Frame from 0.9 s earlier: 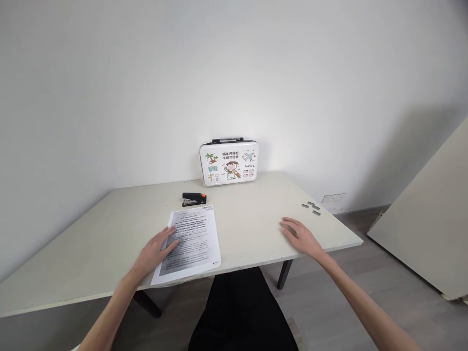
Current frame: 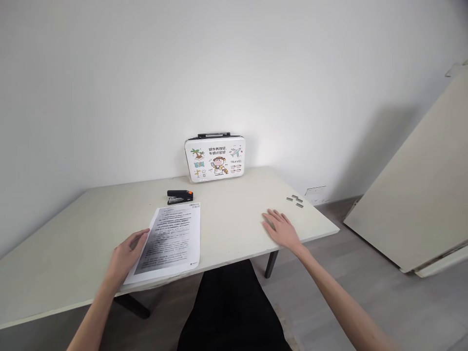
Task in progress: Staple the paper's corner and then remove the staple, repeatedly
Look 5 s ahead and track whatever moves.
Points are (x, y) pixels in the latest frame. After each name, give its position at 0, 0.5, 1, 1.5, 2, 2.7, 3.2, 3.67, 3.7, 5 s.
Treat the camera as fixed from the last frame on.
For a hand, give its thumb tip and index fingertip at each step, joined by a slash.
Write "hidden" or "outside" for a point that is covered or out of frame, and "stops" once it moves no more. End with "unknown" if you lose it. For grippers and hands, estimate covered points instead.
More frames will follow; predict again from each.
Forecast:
bunch of silver staple strips: (295, 201) (295, 201) (295, 201) (295, 201) (295, 201) (295, 201) (295, 201) (279, 194) (273, 194) (195, 197)
left hand: (147, 235)/(149, 233) (147, 235)/(150, 233) (146, 236)/(149, 234) (146, 236)/(149, 234) (149, 236)/(151, 235) (148, 237)/(151, 236) (160, 242)/(160, 232) (162, 244)/(162, 231) stops
right hand: (265, 223)/(264, 215) (265, 223)/(264, 215) (264, 223)/(264, 215) (265, 223)/(264, 216) (266, 224)/(265, 217) (266, 224)/(265, 217) (287, 210)/(300, 199) (274, 194)/(276, 192) (270, 194)/(271, 192) (196, 187)/(192, 193)

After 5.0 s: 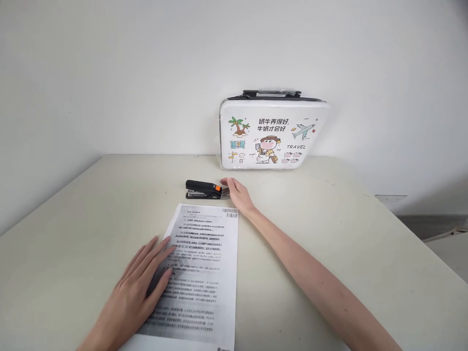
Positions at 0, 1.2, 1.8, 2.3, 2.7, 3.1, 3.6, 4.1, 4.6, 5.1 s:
black stapler with orange button: (203, 190) (203, 190) (203, 190) (203, 189) (195, 182) (277, 214) (293, 221) stops
left hand: (170, 276)/(176, 247) (163, 267)/(166, 243) (201, 190)/(202, 177) (201, 189)/(202, 184) (192, 183)/(191, 177) (269, 213)/(268, 208) (288, 226)/(292, 212) (277, 229)/(272, 225) (273, 227)/(270, 223) (235, 210)/(232, 205)
right hand: (229, 177)/(221, 183) (274, 196)/(267, 200) (285, 199)/(278, 205) (284, 199)/(278, 205) (284, 199)/(277, 204) (295, 192)/(287, 195) (299, 192)/(291, 195) (293, 196)/(286, 204) (301, 194)/(284, 205) (306, 189)/(290, 200)

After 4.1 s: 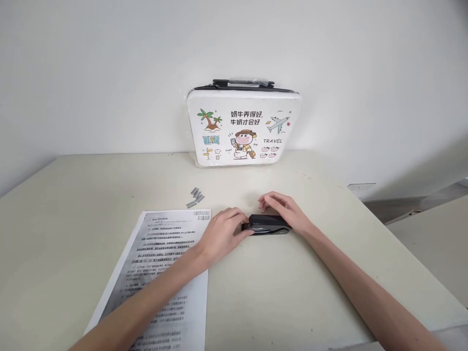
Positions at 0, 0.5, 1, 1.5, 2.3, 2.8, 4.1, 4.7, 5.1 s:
single silver staple strip: (192, 204) (192, 204) (197, 207) (204, 210) (236, 226) (239, 226) hidden hidden hidden
left hand: (253, 233)/(248, 229) (248, 231)/(246, 228) (207, 217)/(205, 211) (205, 211)/(203, 210) (234, 225)/(237, 225) (235, 226)/(236, 225) (236, 227)/(239, 230) stops
right hand: (267, 198)/(261, 206) (275, 195)/(260, 207) (280, 189)/(266, 201) (285, 184)/(271, 195) (284, 183)/(271, 195) (283, 183)/(270, 195) (281, 185)/(270, 195) stops

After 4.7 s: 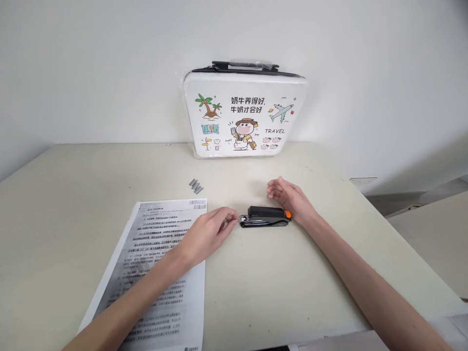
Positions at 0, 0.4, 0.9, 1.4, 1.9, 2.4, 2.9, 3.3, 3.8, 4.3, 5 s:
printed paper sheets: (155, 267) (155, 267) (155, 267) (155, 267) (155, 267) (155, 267) (155, 267) (155, 267) (149, 271) (187, 292) (196, 289)
left hand: (235, 221)/(237, 223) (237, 220)/(238, 225) (235, 221)/(236, 218) (222, 215)/(222, 209) (191, 224)/(194, 222) (217, 228)/(219, 229) (247, 221)/(243, 226) (253, 222)/(245, 224) (182, 201)/(179, 202) (209, 216)/(203, 216) (215, 215)/(213, 219)
right hand: (281, 177)/(269, 187) (279, 178)/(269, 188) (279, 178)/(270, 188) (275, 182)/(266, 191) (270, 188)/(262, 197) (273, 185)/(263, 197) (283, 175)/(268, 190) (284, 174)/(269, 189) (272, 185)/(264, 197) (268, 191)/(260, 201) (268, 190)/(260, 200)

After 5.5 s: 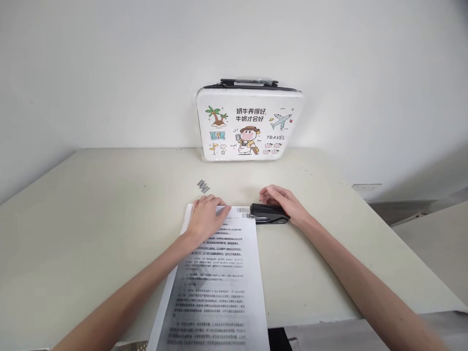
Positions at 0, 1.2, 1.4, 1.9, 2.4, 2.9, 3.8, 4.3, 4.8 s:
printed paper sheets: (215, 273) (216, 274) (216, 274) (216, 274) (216, 274) (216, 274) (216, 274) (236, 272) (310, 220)
black stapler with orange button: (268, 214) (262, 217) (262, 218) (262, 217) (265, 217) (268, 217) (293, 233) (306, 232) (330, 233)
left hand: (227, 207)/(225, 211) (245, 248)/(255, 230) (246, 248)/(255, 231) (246, 248)/(255, 231) (246, 247)/(255, 230) (244, 248)/(251, 233) (225, 257)/(235, 239) (200, 304)/(215, 266) (295, 234)/(291, 210)
right hand: (269, 187)/(262, 197) (245, 198)/(244, 208) (245, 198)/(244, 208) (243, 199)/(242, 206) (244, 199)/(243, 206) (243, 204)/(239, 197) (303, 228)/(298, 235) (310, 239)/(311, 232) (337, 243)/(339, 236)

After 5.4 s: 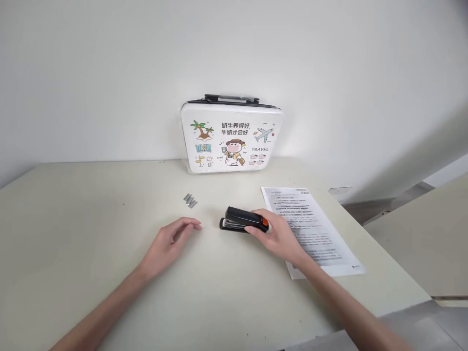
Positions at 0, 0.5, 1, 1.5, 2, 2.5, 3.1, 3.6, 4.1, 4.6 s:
black stapler with orange button: (244, 220) (222, 229) (223, 228) (222, 229) (224, 228) (222, 233) (225, 233) (229, 224) (217, 200) (194, 190)
single silver staple strip: hidden hidden hidden hidden hidden hidden (197, 238) (194, 245) (189, 254) (186, 247)
left hand: (195, 225)/(201, 228) (179, 223)/(187, 225) (177, 218)/(183, 219) (156, 209)/(163, 210) (167, 210)/(173, 213) (185, 221)/(198, 222) (189, 225)/(200, 225) (206, 247)/(212, 227) (196, 241)/(202, 235) (180, 229)/(192, 228)
right hand: (250, 226)/(250, 221) (230, 228)/(227, 226) (241, 217)/(233, 221) (240, 217)/(233, 224) (238, 222)/(232, 225) (242, 233)/(230, 231) (240, 237)/(229, 240) (248, 229)/(237, 227) (222, 205)/(225, 199) (201, 195)/(204, 187)

